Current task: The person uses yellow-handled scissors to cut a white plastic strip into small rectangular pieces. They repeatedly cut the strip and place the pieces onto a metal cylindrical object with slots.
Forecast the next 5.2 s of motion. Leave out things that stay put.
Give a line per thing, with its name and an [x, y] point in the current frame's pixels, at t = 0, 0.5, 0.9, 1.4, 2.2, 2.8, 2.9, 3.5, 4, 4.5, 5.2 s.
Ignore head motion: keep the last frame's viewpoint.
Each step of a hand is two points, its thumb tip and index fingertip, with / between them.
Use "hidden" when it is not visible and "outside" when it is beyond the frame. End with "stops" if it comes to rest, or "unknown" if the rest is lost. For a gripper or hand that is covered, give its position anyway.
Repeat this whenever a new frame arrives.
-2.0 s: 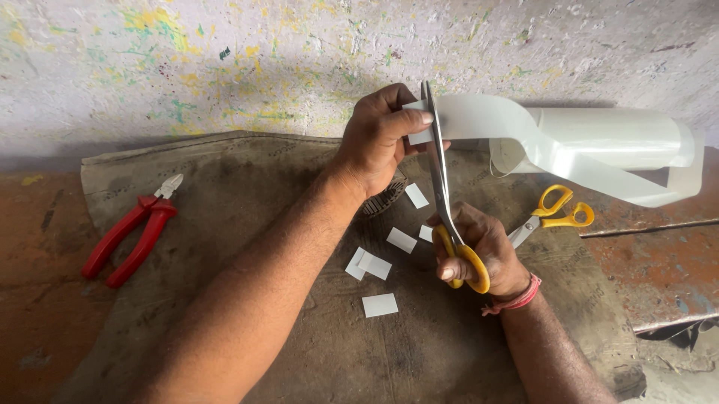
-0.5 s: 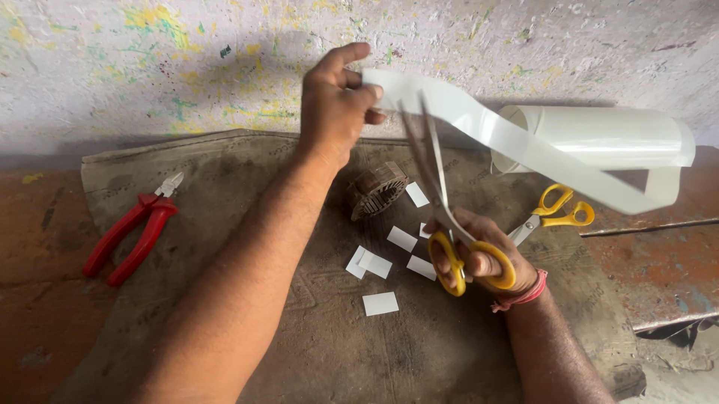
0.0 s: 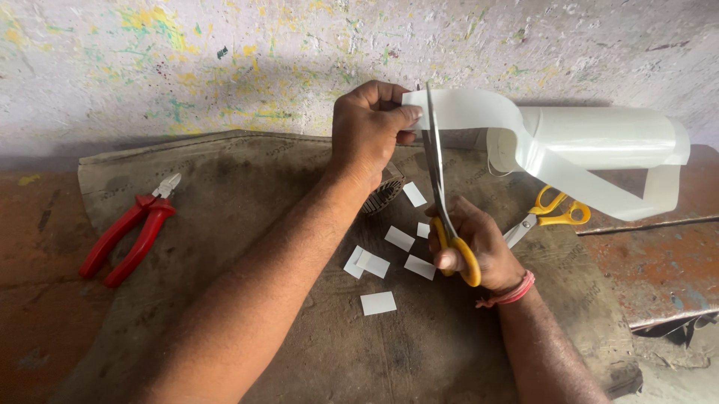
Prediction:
large yellow-handled scissors: [443, 208] [445, 205] [445, 206] [447, 203] [446, 205] [444, 206] [445, 204] [434, 208] [418, 223] [417, 222] [419, 210]
long white plastic strip: [541, 160] [552, 158] [550, 157] [548, 158] [550, 164] [541, 219] stops
white plastic rectangle: hidden hidden hidden hidden hidden [418, 114] [415, 106] [425, 93] [360, 165] [368, 204] [327, 183]
left hand: [415, 111]/[412, 103] [423, 117]/[419, 113] [425, 116]/[420, 111] [426, 117]/[423, 106] [425, 116]/[422, 106] [422, 112]/[417, 102] [417, 102]/[413, 96] [431, 88]/[428, 84] [366, 159]/[367, 161] [371, 191]/[373, 191] [333, 169]/[335, 172]
right hand: [441, 264]/[427, 213] [430, 257]/[429, 208] [432, 257]/[429, 209] [434, 260]/[431, 211] [429, 261]/[431, 214] [425, 255]/[436, 205] [421, 247]/[446, 202] [414, 230]/[442, 219] [412, 246]/[428, 222] [422, 222]/[424, 215] [408, 225]/[415, 200]

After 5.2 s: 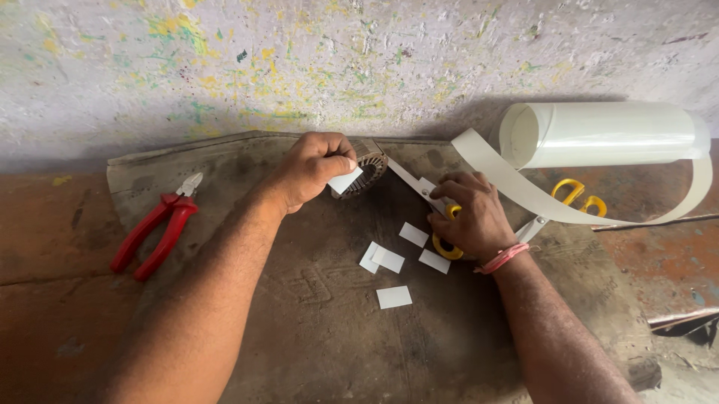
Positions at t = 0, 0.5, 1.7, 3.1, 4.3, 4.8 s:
white plastic rectangle: [345, 178] [354, 182] [351, 164] [374, 206] [369, 229] [386, 250]
white plastic rectangle: [393, 296] [393, 296] [393, 296] [393, 296] [422, 229] hidden
white plastic rectangle: [413, 235] hidden [446, 223] hidden hidden hidden
left hand: [350, 165]/[352, 169] [356, 169]/[354, 170] [365, 157]/[362, 158] [374, 201]/[382, 194] [370, 216]/[378, 213] [382, 234]/[390, 223]
right hand: [423, 220]/[429, 195] [394, 263]/[389, 242] [391, 301]/[408, 241] [431, 221]/[427, 200] [413, 237]/[427, 219] [405, 221]/[407, 208]

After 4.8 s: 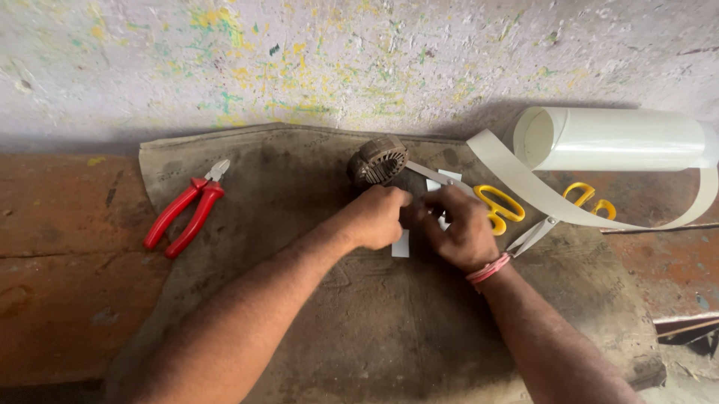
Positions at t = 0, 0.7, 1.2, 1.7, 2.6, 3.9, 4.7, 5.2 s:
white plastic rectangle: [400, 242] [401, 248] [399, 247] [402, 248] [396, 252] stops
left hand: [396, 227]/[404, 217] [394, 232]/[400, 201] [389, 236]/[388, 232] [391, 237]/[388, 241] [388, 238]/[387, 242] [389, 245]/[387, 237] [385, 242]/[384, 246] [383, 244]/[385, 249]
right hand: [421, 214]/[424, 202] [407, 243]/[401, 230] [404, 243]/[405, 234] [408, 244]/[408, 238] [415, 251]/[408, 244] [405, 253]/[403, 239] [406, 249]/[406, 241] [407, 257]/[405, 250]

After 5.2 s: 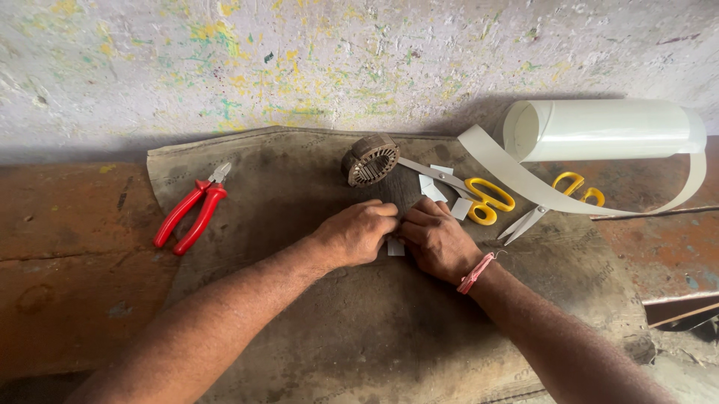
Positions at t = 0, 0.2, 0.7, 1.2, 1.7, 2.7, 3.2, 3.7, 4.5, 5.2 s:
yellow-handled scissors: [552, 201] [552, 201] [552, 201] [566, 201] [548, 219] [507, 258] [483, 260] [478, 235] [466, 230] [471, 233]
long white plastic strip: [557, 202] [557, 202] [557, 202] [557, 202] [614, 214] [587, 204] stops
white plastic rectangle: [395, 245] [395, 246] [399, 243] [400, 242] [402, 242] [393, 229] stops
left hand: [382, 234]/[383, 238] [380, 237]/[383, 240] [384, 245]/[390, 242] [387, 245]/[390, 241] [400, 238]/[390, 235] [381, 227]/[375, 220] [383, 237]/[375, 228] [386, 252]/[376, 241] stops
right hand: [404, 244]/[401, 237] [412, 247]/[404, 239] [495, 204]/[490, 185] [527, 218]/[508, 210] [511, 202]/[499, 195] [434, 231]/[439, 227] [401, 231]/[416, 229] [397, 217]/[409, 214] [395, 223]/[403, 218] [405, 225]/[404, 214]

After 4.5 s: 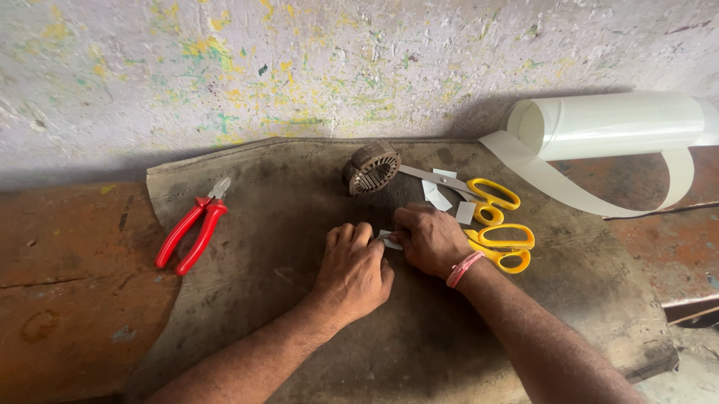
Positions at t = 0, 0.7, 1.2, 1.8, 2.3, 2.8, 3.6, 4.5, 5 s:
yellow-handled scissors: [466, 241] [471, 242] [469, 240] [468, 254] [471, 257] [474, 260] [479, 253] stops
white plastic rectangle: [390, 240] [391, 238] [389, 237] [386, 238] [388, 242] [390, 244] [396, 249] [372, 187] [369, 178]
left hand: [384, 265]/[374, 255] [386, 264]/[375, 252] [382, 267]/[375, 252] [367, 250]/[387, 210] [365, 249]/[386, 211] [363, 250]/[382, 214] [386, 252]/[379, 235] [367, 162]/[346, 133] [358, 183]/[342, 155]
right hand: [394, 234]/[402, 228] [404, 237]/[403, 225] [403, 248]/[399, 237] [408, 260]/[390, 237] [409, 267]/[388, 246] [415, 275]/[392, 251] [415, 269]/[417, 264] [388, 202]/[380, 184] [388, 203]/[374, 178]

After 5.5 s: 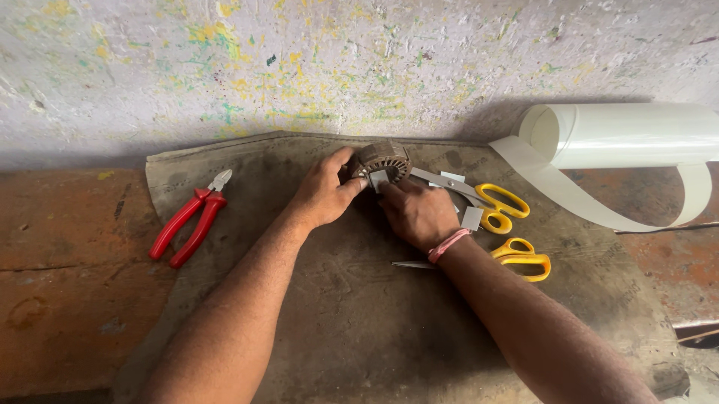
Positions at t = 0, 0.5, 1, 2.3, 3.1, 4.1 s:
large yellow-handled scissors: [471, 192] [471, 192] [471, 192] [471, 191] [481, 175] [447, 157]
white plastic rectangle: [379, 180] [380, 182] [378, 180] [373, 283] [383, 290] [371, 99]
left hand: [362, 183]/[357, 149] [345, 185]/[356, 134] [345, 185]/[355, 139] [367, 302]/[352, 274] [379, 293]/[370, 281] [380, 102]/[377, 108]
right hand: [385, 205]/[382, 187] [388, 207]/[385, 185] [386, 206]/[386, 185] [469, 209]/[492, 195] [484, 186]/[505, 176] [476, 195]/[444, 153]

